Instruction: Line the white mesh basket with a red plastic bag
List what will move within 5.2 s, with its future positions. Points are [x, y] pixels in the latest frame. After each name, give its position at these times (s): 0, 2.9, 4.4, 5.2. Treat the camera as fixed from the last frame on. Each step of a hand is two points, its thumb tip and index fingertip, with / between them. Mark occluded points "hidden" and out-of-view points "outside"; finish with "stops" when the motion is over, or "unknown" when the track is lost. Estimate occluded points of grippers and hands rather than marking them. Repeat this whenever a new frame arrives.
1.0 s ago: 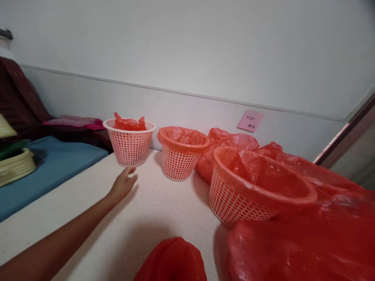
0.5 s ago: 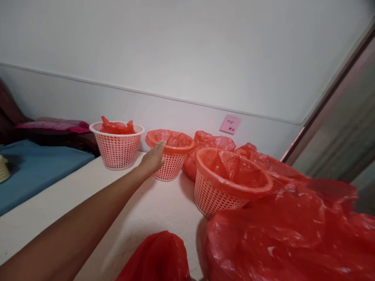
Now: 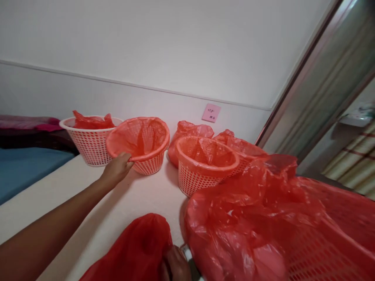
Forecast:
right hand: [164, 260]/[161, 260] outside unknown

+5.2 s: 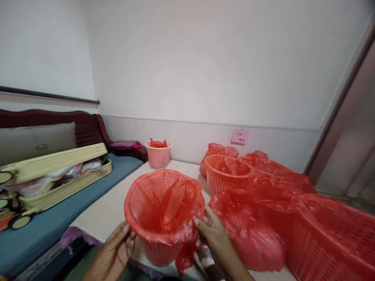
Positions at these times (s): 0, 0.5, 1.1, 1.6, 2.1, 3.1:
left hand: [133, 232]/[133, 222] [130, 227]/[128, 225] [159, 239]/[164, 240] [157, 237]/[159, 232] unknown
right hand: [193, 215]/[193, 209] [192, 215]/[193, 209] [192, 218]/[190, 209] [176, 215]/[174, 212] [171, 215]/[173, 224] [167, 229]/[173, 236]

